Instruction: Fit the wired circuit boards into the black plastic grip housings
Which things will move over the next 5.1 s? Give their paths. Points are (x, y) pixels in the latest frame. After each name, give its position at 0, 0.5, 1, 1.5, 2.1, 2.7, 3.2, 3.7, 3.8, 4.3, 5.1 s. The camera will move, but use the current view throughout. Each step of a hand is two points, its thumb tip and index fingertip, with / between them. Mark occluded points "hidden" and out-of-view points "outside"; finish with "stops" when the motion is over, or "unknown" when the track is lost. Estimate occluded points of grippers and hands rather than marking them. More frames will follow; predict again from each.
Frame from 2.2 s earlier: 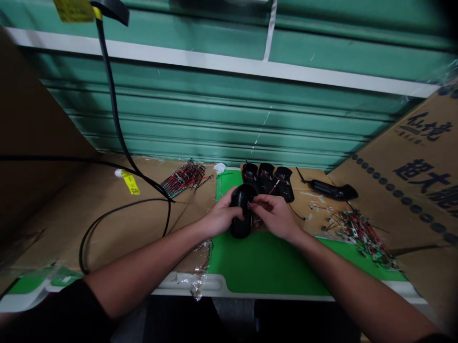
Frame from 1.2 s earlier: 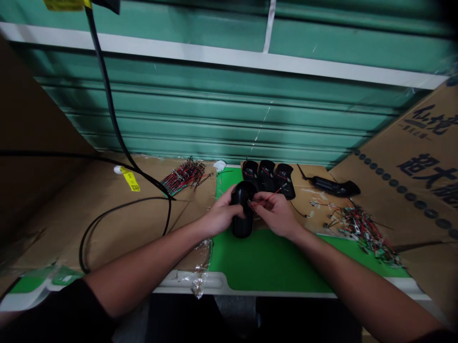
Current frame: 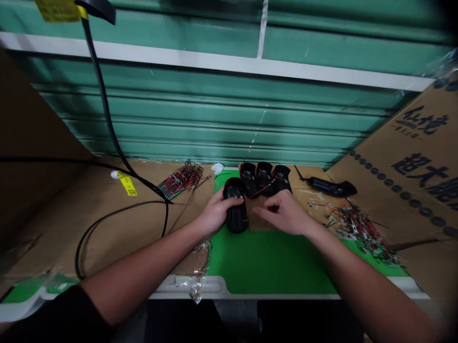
black plastic grip housing: (235, 204) (236, 204) (238, 207) (238, 214) (243, 220) (244, 222) (245, 222) (245, 221) (245, 222) (246, 218) (242, 212)
single small board with red wire: (240, 194) (240, 194) (240, 197) (243, 203) (250, 201) hidden hidden hidden hidden hidden hidden
left hand: (244, 200)/(239, 194) (247, 202)/(240, 193) (247, 205)/(240, 196) (247, 211)/(243, 197) (248, 219)/(250, 206) (254, 208)/(255, 202) (253, 206)/(254, 199) (253, 208)/(255, 201) (253, 209)/(256, 201) (252, 209)/(254, 203) (248, 203)/(248, 200)
right hand: (253, 208)/(271, 225) (263, 184)/(277, 190) (263, 184)/(268, 182) (261, 192)/(267, 192) (254, 195)/(256, 197) (255, 198)/(254, 200) (251, 201)/(250, 201) (255, 204)/(249, 201) (255, 203)/(249, 201) (255, 206)/(251, 205) (249, 213)/(243, 203)

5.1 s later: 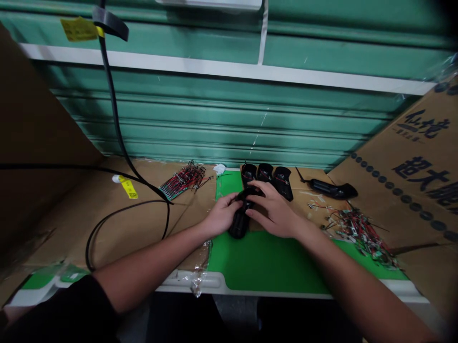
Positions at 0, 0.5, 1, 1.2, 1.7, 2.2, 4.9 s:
left hand: (248, 203)/(248, 200) (248, 202)/(248, 201) (248, 204)/(247, 201) (249, 204)/(247, 201) (251, 206)/(251, 200) (251, 206)/(248, 201) (231, 232)/(230, 222)
right hand: (248, 212)/(243, 203) (251, 210)/(249, 194) (242, 225)/(246, 185) (247, 214)/(247, 189) (245, 216)/(249, 203) (242, 235)/(247, 183) (256, 211)/(250, 198)

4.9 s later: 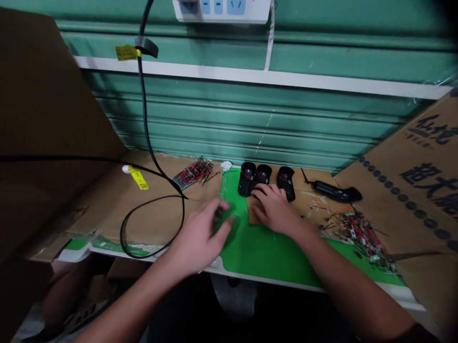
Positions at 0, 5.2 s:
black plastic grip housing: (263, 177) (261, 190)
left hand: (230, 218)/(229, 211) (206, 293)/(207, 288)
right hand: (256, 206)/(251, 194) (261, 209)/(252, 183)

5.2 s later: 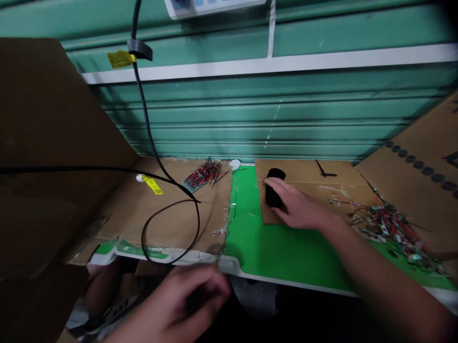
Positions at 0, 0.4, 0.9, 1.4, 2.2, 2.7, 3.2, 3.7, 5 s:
panel of wired green circuit boards: (203, 174) (203, 174) (213, 173) (224, 172) (251, 186) (248, 187) (248, 186) (245, 185) (233, 181)
left hand: (224, 299)/(225, 293) (216, 185)/(206, 172) unknown
right hand: (275, 207)/(263, 181) (275, 203)/(263, 183) (270, 202)/(262, 186) (256, 219)/(255, 215) (256, 196)/(262, 204) (254, 198)/(260, 200) (254, 198)/(264, 201) (253, 199)/(264, 202) (267, 185)/(274, 192)

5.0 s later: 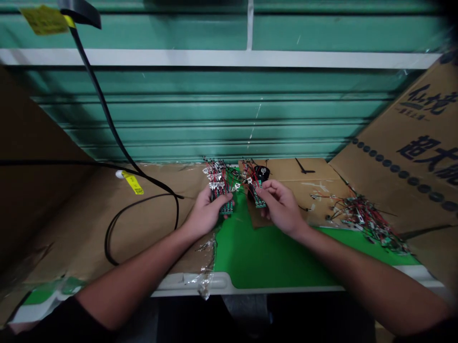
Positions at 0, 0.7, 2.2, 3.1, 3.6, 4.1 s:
panel of wired green circuit boards: (220, 187) (215, 183) (203, 181) (196, 182) stops
left hand: (235, 194)/(227, 193) (235, 191)/(222, 191) (225, 182)/(218, 183) (213, 174)/(209, 177) (226, 187)/(218, 187) (223, 184)/(214, 185)
right hand: (255, 188)/(262, 194) (258, 187)/(265, 193) (254, 189)/(261, 194) (265, 187)/(268, 190) (262, 184)/(264, 190) (260, 188)/(260, 193)

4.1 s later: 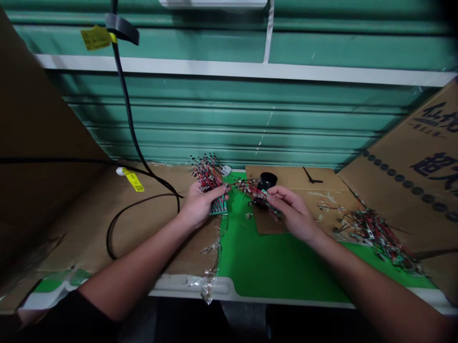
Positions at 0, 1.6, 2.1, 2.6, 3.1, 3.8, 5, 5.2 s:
panel of wired green circuit boards: (211, 184) (191, 175) (191, 186) stops
narrow strip of wired circuit boards: (260, 195) (265, 189) (259, 190) (256, 192) (261, 195) (262, 196) (271, 198) (271, 199)
left hand: (233, 187)/(223, 187) (205, 186)/(193, 179) (216, 182)/(212, 176) (254, 211)/(248, 203) (260, 213)/(253, 210) (261, 215)/(250, 215) (260, 212)/(251, 209) (261, 213)/(250, 210)
right hand: (269, 194)/(269, 198) (269, 191)/(271, 195) (261, 198)/(265, 200) (254, 199)/(258, 204) (253, 201)/(258, 206) (251, 206)/(258, 211) (253, 204)/(262, 218) (254, 204)/(261, 219)

